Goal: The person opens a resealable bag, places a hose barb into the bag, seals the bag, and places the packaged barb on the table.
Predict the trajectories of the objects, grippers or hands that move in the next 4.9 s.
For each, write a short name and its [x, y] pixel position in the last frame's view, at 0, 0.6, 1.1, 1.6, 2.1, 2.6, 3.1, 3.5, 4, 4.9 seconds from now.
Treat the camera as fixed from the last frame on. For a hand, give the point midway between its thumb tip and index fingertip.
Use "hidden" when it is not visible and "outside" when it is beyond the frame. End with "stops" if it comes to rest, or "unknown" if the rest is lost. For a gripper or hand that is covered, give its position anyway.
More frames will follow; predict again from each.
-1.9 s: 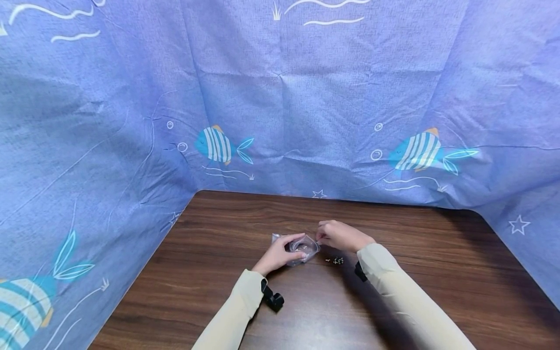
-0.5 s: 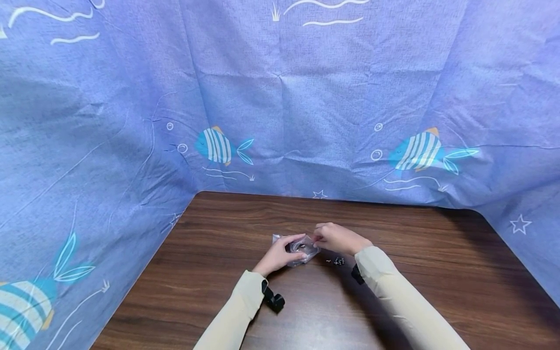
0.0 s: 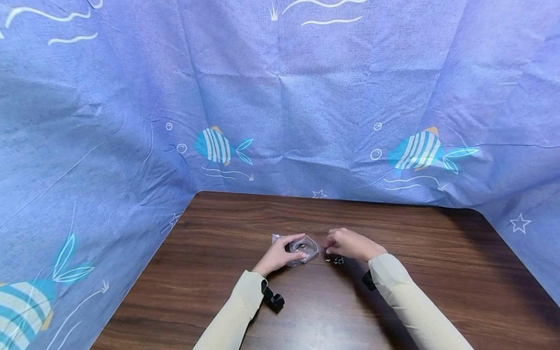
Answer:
small metal hose barb: [328, 260] [328, 260] [328, 260] [327, 259] [325, 253] [319, 245] [314, 242] [311, 244] hidden hidden
right hand: [328, 253] [334, 259] [329, 264] [330, 263] [327, 255] [321, 246] [315, 244] [313, 245] [317, 246] [336, 260]

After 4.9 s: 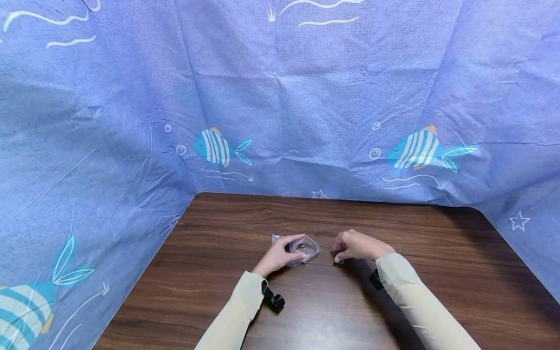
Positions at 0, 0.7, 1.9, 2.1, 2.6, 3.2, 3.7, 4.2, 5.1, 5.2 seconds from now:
small metal hose barb: hidden [338, 260] [338, 259] [338, 259] [337, 254] [328, 244] [317, 240] [312, 240] hidden hidden
right hand: [336, 260] [341, 264] [342, 262] [343, 261] [340, 254] [330, 246] [320, 242] [315, 242] [321, 247] [323, 248]

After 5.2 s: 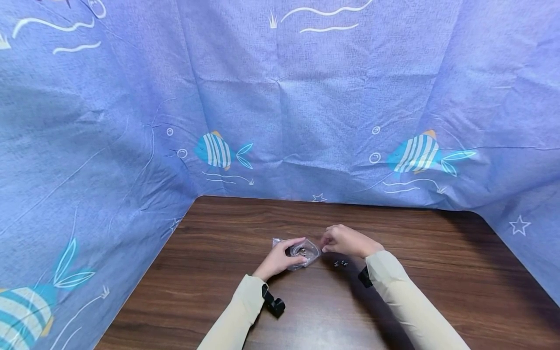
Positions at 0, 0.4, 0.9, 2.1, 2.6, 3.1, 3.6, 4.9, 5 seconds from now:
small metal hose barb: hidden hidden [340, 262] [340, 262] [340, 262] [339, 261] [337, 258] [314, 244] [314, 244]
right hand: [324, 251] [334, 258] [343, 264] [343, 267] [343, 267] [344, 265] [340, 260] [315, 248] [315, 248]

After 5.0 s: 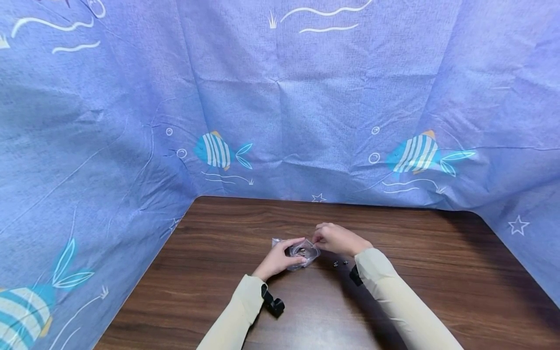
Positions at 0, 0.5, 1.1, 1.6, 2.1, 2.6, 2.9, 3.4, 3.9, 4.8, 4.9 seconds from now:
small metal hose barb: [345, 262] [345, 262] hidden hidden [341, 263] [343, 263] [343, 263] [337, 256] [324, 248] [311, 247] [311, 247]
right hand: [315, 248] [321, 251] [336, 261] [341, 264] [343, 265] [346, 266] [346, 265] [339, 257] [326, 249] [311, 250] [311, 250]

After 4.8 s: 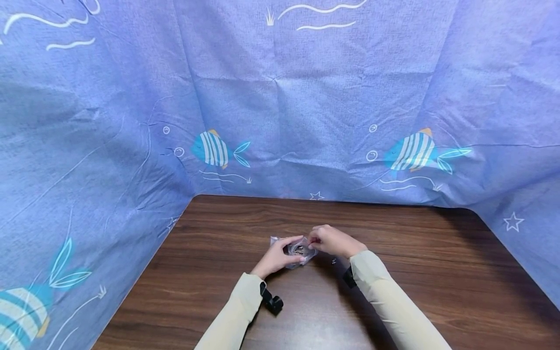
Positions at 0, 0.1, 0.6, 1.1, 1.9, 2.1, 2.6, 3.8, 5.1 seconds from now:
small metal hose barb: [333, 260] [333, 260] [333, 260] [333, 260] [333, 260] [333, 260] [332, 260] [332, 258] [322, 245]
right hand: [310, 248] [309, 248] [312, 248] [325, 254] [335, 259] [335, 260] [335, 264] [336, 261] [324, 247]

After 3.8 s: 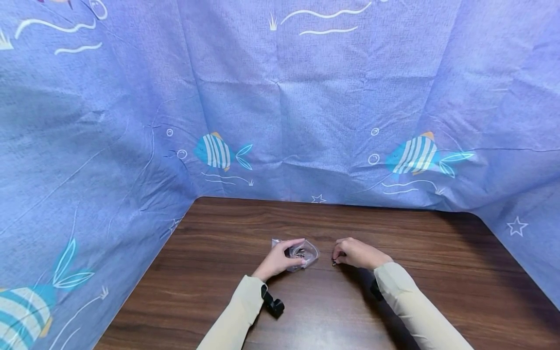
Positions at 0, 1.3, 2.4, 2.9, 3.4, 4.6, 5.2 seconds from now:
small metal hose barb: [333, 261] [324, 248] [312, 246] hidden hidden hidden hidden
right hand: [338, 264] [325, 250] [313, 249] [314, 250] [325, 257] [337, 269] [336, 268]

